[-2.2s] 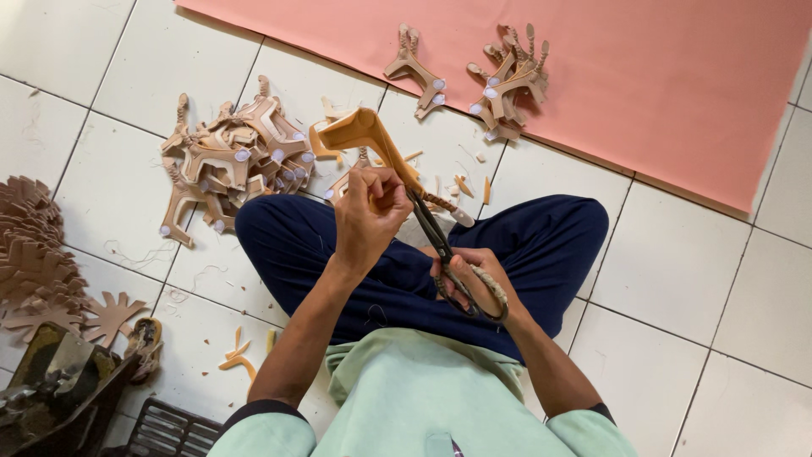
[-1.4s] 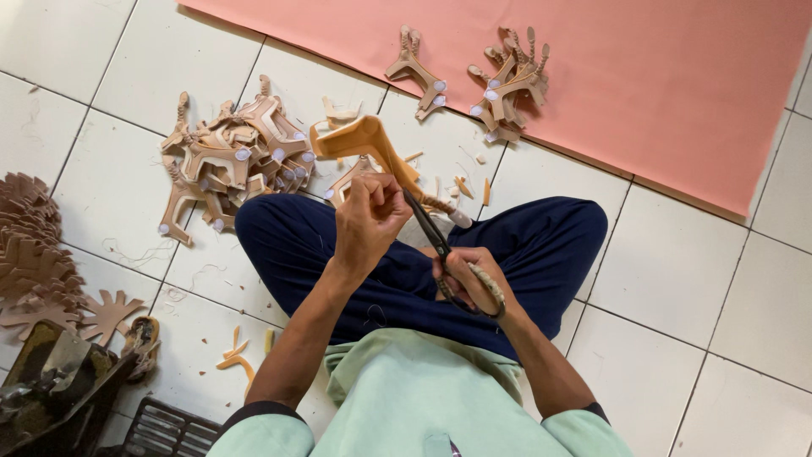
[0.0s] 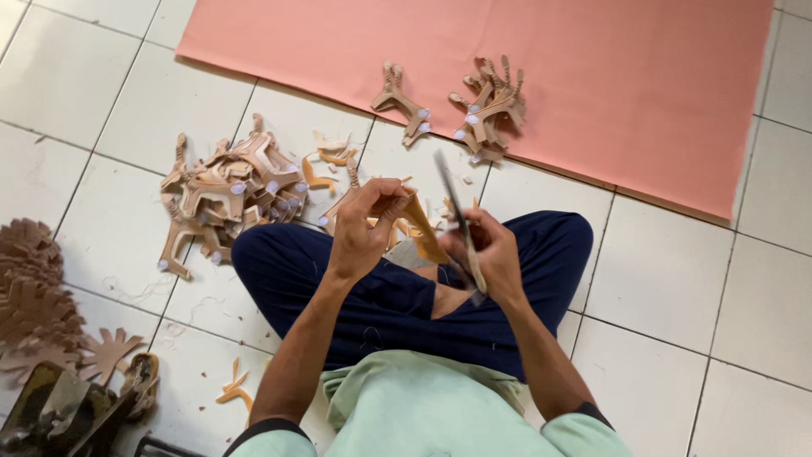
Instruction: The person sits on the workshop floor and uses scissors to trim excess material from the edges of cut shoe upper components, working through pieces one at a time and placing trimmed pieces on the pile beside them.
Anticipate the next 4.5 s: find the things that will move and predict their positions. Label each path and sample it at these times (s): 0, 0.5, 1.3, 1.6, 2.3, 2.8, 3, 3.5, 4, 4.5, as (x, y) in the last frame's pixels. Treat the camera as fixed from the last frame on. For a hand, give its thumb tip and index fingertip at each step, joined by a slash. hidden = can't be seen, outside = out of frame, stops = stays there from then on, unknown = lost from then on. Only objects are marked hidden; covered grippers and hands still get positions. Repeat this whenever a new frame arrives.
large black scissors: (463, 228) (451, 267) (449, 233) (466, 229) (433, 271) (437, 275) (445, 264) (437, 267) (447, 263) (431, 283)
tan sandal upper piece: (420, 226) (413, 252) (397, 214) (369, 194) (356, 213) (375, 212) (393, 227) (358, 205) (364, 182) (385, 191)
left hand: (406, 202)/(405, 194) (391, 208)/(390, 201) (384, 221)/(378, 211) (390, 205)/(387, 200) (383, 209)/(364, 205) (387, 213)/(386, 195) (408, 227)/(409, 211) (378, 212)/(389, 197) (372, 212)/(366, 194) (374, 227)/(377, 189)
right hand: (438, 243)/(448, 229) (472, 265)/(442, 289) (433, 244)/(435, 227) (447, 247)/(451, 232) (436, 280)/(419, 284) (435, 283)/(423, 282) (440, 266)/(421, 260) (442, 278)/(426, 281) (442, 272)/(437, 283) (427, 292)/(421, 292)

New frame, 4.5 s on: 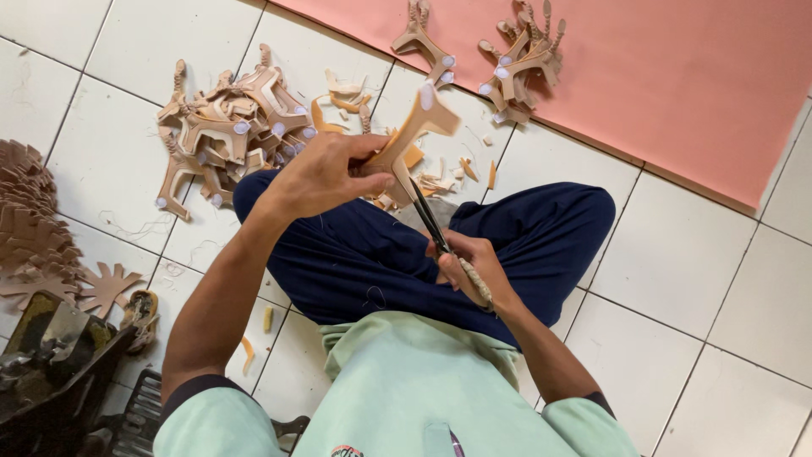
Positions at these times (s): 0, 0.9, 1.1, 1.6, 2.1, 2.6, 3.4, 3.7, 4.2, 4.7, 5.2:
large black scissors: (443, 246) (441, 248) (441, 237) (443, 231) (439, 233) (443, 238) (453, 213) (453, 220) (460, 222) (453, 241) (448, 245)
tan sandal upper piece: (403, 142) (407, 146) (423, 162) (420, 160) (417, 173) (418, 181) (418, 181) (393, 165) (388, 161) (397, 178) (404, 185)
left hand: (389, 181)/(395, 140) (388, 170)/(397, 134) (402, 191)/(408, 149) (417, 195)/(410, 153) (408, 165)/(411, 150) (398, 157)/(401, 135) (402, 166)/(406, 160) (390, 153)/(391, 146) (395, 158)/(390, 153) (397, 180)/(381, 160) (396, 175)/(393, 170)
right hand: (439, 257)/(430, 254) (442, 258)/(431, 260) (444, 246)/(425, 245) (442, 235)/(426, 247) (442, 245)/(427, 254) (443, 246)/(424, 247) (457, 231)/(436, 238) (453, 231)/(439, 231) (452, 226)/(446, 240) (448, 253)/(445, 255) (446, 251)/(435, 253)

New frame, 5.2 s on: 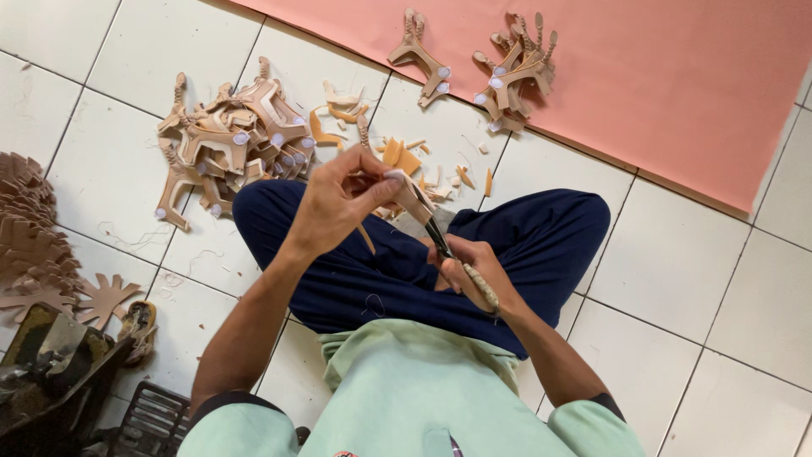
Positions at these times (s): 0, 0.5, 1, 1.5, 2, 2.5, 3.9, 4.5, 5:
large black scissors: (445, 251) (464, 226) (474, 227) (437, 215) (421, 125) (386, 69) (447, 183) (451, 206) (443, 239)
tan sandal upper piece: (401, 193) (403, 188) (396, 82) (379, 91) (382, 91) (384, 62) (410, 62) stops
tan sandal upper piece: (363, 137) (363, 137) (363, 137) (363, 137) (348, 152) (349, 148) (393, 195) (420, 187) (417, 195)
left hand: (394, 184)/(390, 179) (403, 184)/(408, 167) (427, 126)/(436, 97) (279, 134)/(281, 131) (365, 149)/(360, 145) (360, 172)/(354, 163) (380, 213)/(371, 190) (386, 178)/(381, 174) (383, 186)/(382, 174)
right hand: (444, 258)/(433, 260) (464, 236)/(451, 254) (477, 229)/(459, 247) (432, 218)/(428, 236) (398, 131)/(414, 121) (396, 73)/(389, 55) (429, 188)/(432, 186) (433, 214)/(440, 199) (459, 228)/(426, 251)

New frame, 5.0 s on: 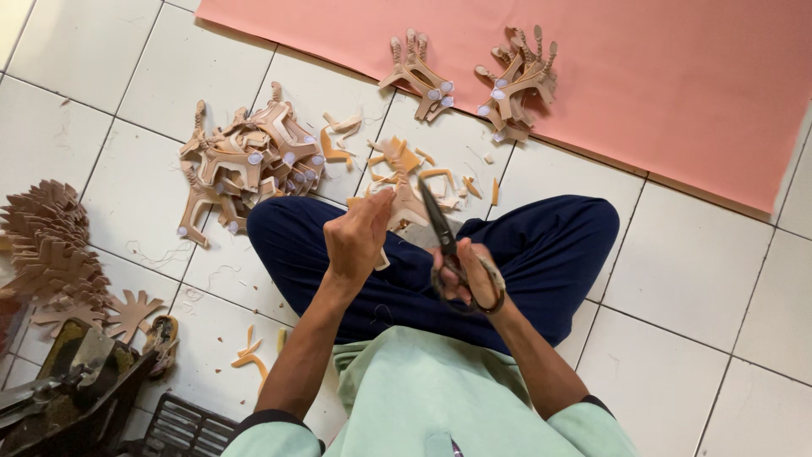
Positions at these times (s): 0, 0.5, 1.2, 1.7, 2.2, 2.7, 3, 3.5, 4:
large black scissors: (449, 249) (509, 176) (455, 238) (476, 221) (457, 236) (477, 205) (442, 257) (441, 259) (451, 259)
tan sandal upper piece: (403, 203) (438, 197) (402, 207) (404, 184) (393, 183) (391, 198) (362, 179) (357, 180) (364, 188)
left hand: (388, 199)/(386, 188) (402, 214)/(392, 185) (401, 208)/(393, 185) (400, 205)/(387, 197) (420, 202)/(424, 200) (412, 201)/(417, 195) (387, 179)/(393, 176) (383, 186)/(383, 183) (387, 193)/(389, 192)
right hand: (465, 237)/(434, 261) (465, 189)/(481, 178) (431, 258)/(458, 229) (451, 229)/(461, 227) (435, 222)/(449, 214) (441, 215)/(452, 211) (446, 260)/(432, 273) (451, 261)/(432, 284) (460, 256)/(441, 279)

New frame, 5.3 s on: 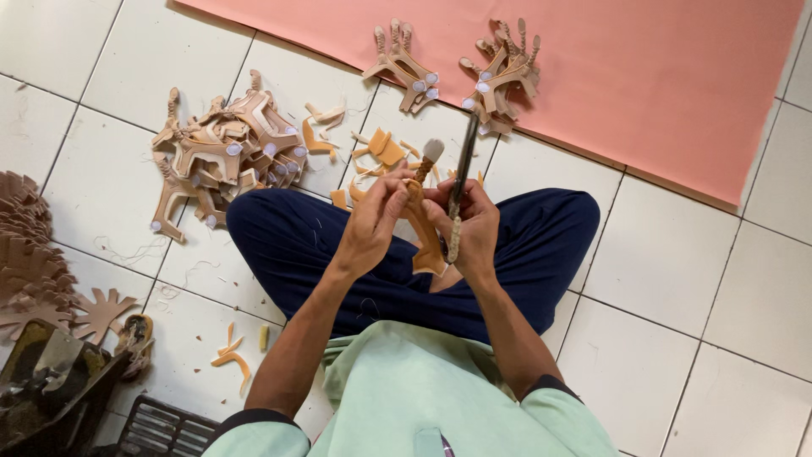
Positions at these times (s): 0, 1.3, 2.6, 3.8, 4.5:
large black scissors: (457, 193) (436, 248) (466, 233) (469, 213) (423, 239)
tan sandal upper piece: (422, 222) (403, 220) (411, 210) (395, 187) (325, 177)
left hand: (408, 193)/(414, 192) (382, 191)/(376, 186) (405, 210)/(410, 190) (380, 184)/(395, 175) (370, 173)/(369, 151)
right hand: (427, 203)/(439, 189) (440, 253)/(430, 274) (440, 244)/(461, 223) (437, 234)/(445, 215) (424, 247)/(411, 253)

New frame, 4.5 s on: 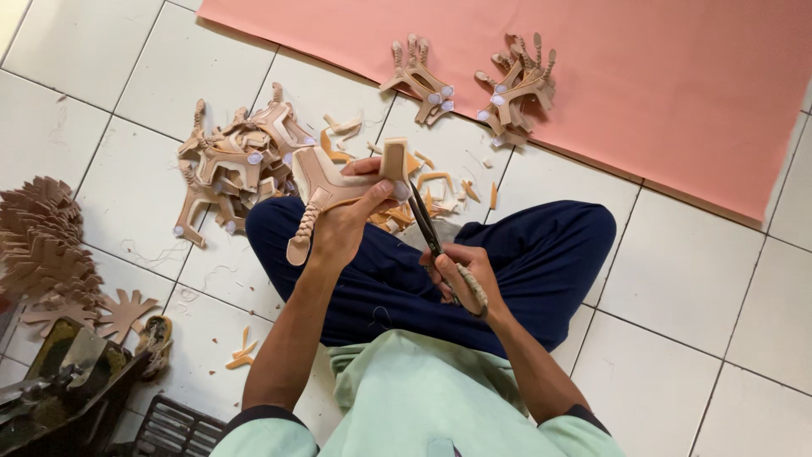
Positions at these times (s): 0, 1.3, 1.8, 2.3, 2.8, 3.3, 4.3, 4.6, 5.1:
large black scissors: (436, 250) (446, 256) (450, 256) (440, 260) (441, 269) (440, 270) (436, 251) stops
tan sandal upper piece: (343, 188) (346, 171) (366, 180) (389, 166) (402, 182) (398, 179) (409, 178) (413, 187) (412, 186)
left hand: (386, 184)/(385, 162) (379, 189)/(396, 173) (391, 207)/(402, 191) (384, 199)/(377, 167) (397, 216)/(393, 181) (384, 199)/(393, 180) (407, 218)/(402, 185) (408, 210)/(405, 181) (409, 204)/(404, 175)
right hand: (437, 258)/(424, 263) (449, 264)/(433, 267) (449, 262)/(445, 280) (435, 267)/(429, 268) (430, 272)/(432, 280) (433, 278)/(430, 283) (436, 263)/(426, 270) stops

